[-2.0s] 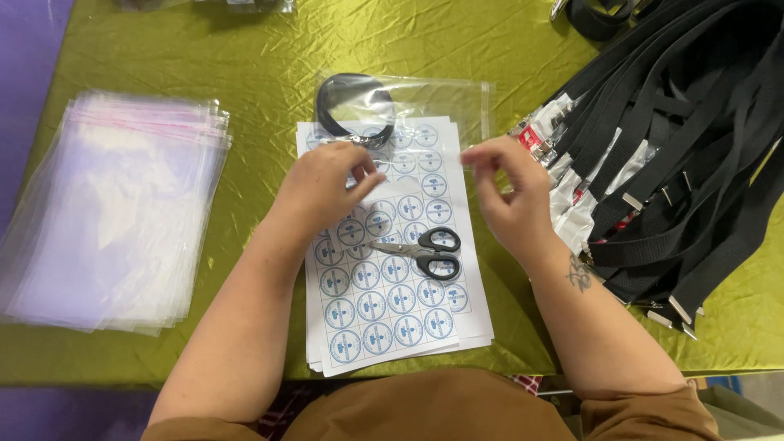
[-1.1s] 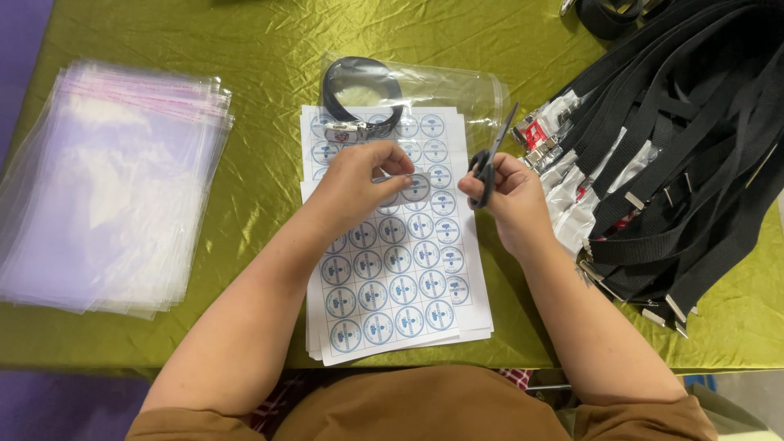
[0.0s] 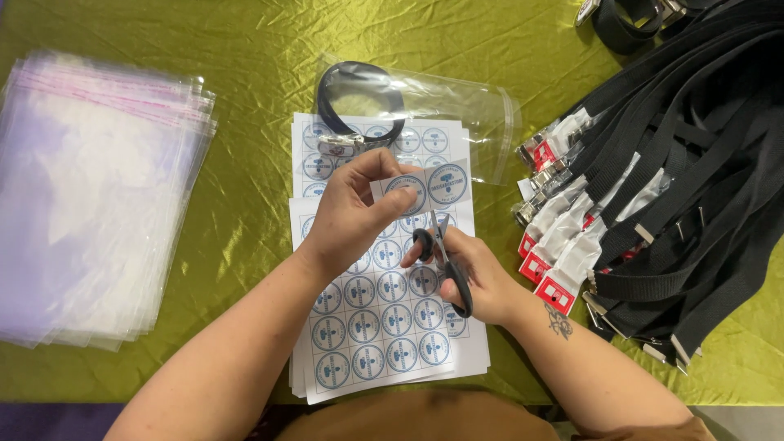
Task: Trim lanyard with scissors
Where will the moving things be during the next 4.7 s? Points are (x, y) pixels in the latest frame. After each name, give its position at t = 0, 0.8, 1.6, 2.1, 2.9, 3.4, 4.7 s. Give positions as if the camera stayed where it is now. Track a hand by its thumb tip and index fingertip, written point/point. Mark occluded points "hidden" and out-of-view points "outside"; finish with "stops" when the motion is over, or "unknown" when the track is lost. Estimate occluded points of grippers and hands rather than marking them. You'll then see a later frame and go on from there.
black-handled scissors: (442, 255) (441, 253) (435, 251) (432, 242) (435, 242) (436, 241) (427, 233)
small paper label with blue logo: (405, 194) (413, 206) (407, 202) (406, 200) (408, 205) (408, 205) (413, 161)
small paper label with blue logo: (447, 184) (453, 197) (449, 191) (446, 188) (449, 193) (452, 196) (419, 206)
left hand: (411, 189)/(399, 194) (417, 204)/(413, 203) (414, 200)/(411, 200) (412, 197)/(405, 201) (415, 201)/(403, 202) (413, 204)/(407, 202) (380, 158)/(410, 136)
right hand: (439, 292)/(409, 254) (434, 286)/(408, 253) (423, 276)/(408, 259) (414, 264)/(417, 263) (415, 262)/(422, 265) (415, 262)/(422, 264) (435, 253)/(445, 236)

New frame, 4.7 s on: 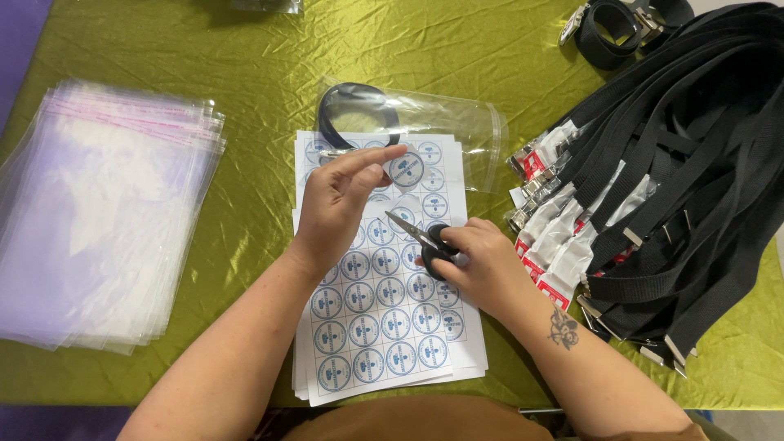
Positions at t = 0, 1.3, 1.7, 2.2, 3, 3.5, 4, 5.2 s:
black-handled scissors: (424, 240) (409, 260) stops
clear bag with coiled black strap: (377, 124) (399, 118) (401, 119) (413, 149) (409, 159) (411, 159) (414, 157) (387, 94)
small paper label with blue logo: (407, 169) (521, 132) (519, 161) (456, 172) (398, 180) (390, 183) (393, 185) (403, 149)
left hand: (376, 167)/(404, 147) (363, 158)/(350, 94) (364, 158)/(356, 101) (389, 190)/(382, 119) (396, 200)/(387, 132) (398, 201)/(391, 134) (396, 200)/(391, 133) (349, 113)/(310, 69)
right hand: (432, 259)/(441, 242) (523, 146)/(520, 138) (530, 171)/(531, 155) (469, 181)/(460, 171) (408, 189)/(407, 177) (404, 187)/(398, 177) (412, 184)/(397, 165) (463, 76)/(454, 86)

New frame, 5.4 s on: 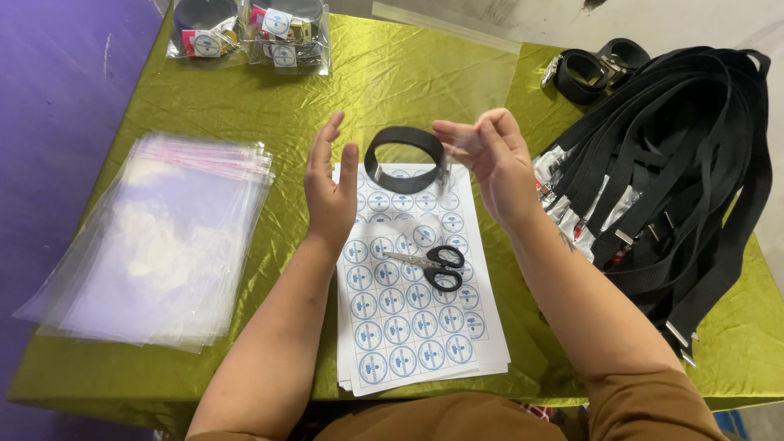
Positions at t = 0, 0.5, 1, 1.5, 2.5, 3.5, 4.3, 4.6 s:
clear bag with coiled black strap: (412, 145) (423, 183) (419, 184) (414, 196) (429, 179) (411, 188) (415, 176) (400, 154)
left hand: (352, 146)/(342, 115) (381, 160)/(382, 161) (380, 165)/(376, 157) (372, 161)/(369, 170) (384, 170)/(384, 154) (375, 160)/(385, 188) (391, 179)/(379, 173) (371, 158)/(359, 147)
right hand: (487, 122)/(482, 128) (500, 170)/(493, 169) (490, 178)/(494, 165) (490, 179)/(509, 166) (469, 190)/(491, 160) (443, 191)/(438, 198) (440, 191)/(446, 175) (438, 187)/(442, 171)

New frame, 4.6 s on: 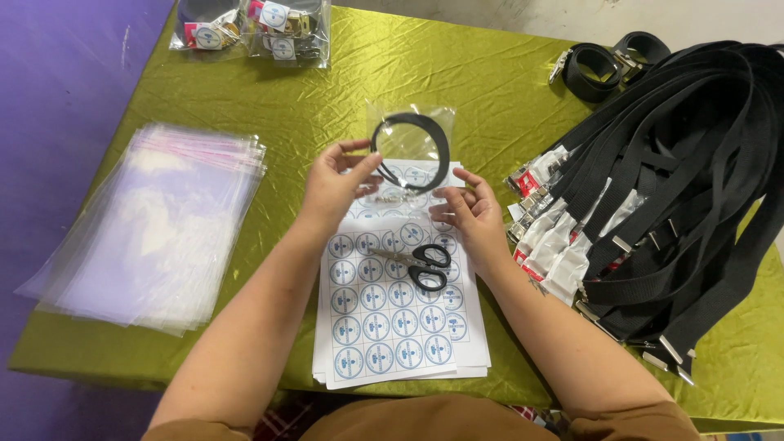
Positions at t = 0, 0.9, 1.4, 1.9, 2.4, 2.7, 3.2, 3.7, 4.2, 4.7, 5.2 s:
clear bag with coiled black strap: (409, 154) outside outside outside outside outside outside stops
small paper label with blue logo: hidden (169, 27) (206, 20) hidden hidden hidden hidden outside outside outside hidden
left hand: (380, 157)/(369, 146) outside outside outside outside outside outside (349, 33)/(350, 16) (403, 149)/(391, 146) (388, 139)/(383, 147) (385, 120)/(392, 134)
right hand: (448, 190)/(453, 172) (434, 203)/(427, 193) (435, 194)/(429, 185) (433, 194)/(427, 186) (433, 195)/(428, 186) (433, 194)/(428, 186) (435, 192)/(429, 186) (425, 177)/(421, 169) (400, 172)/(399, 164) (400, 184)/(398, 174) (579, 145)/(583, 124)

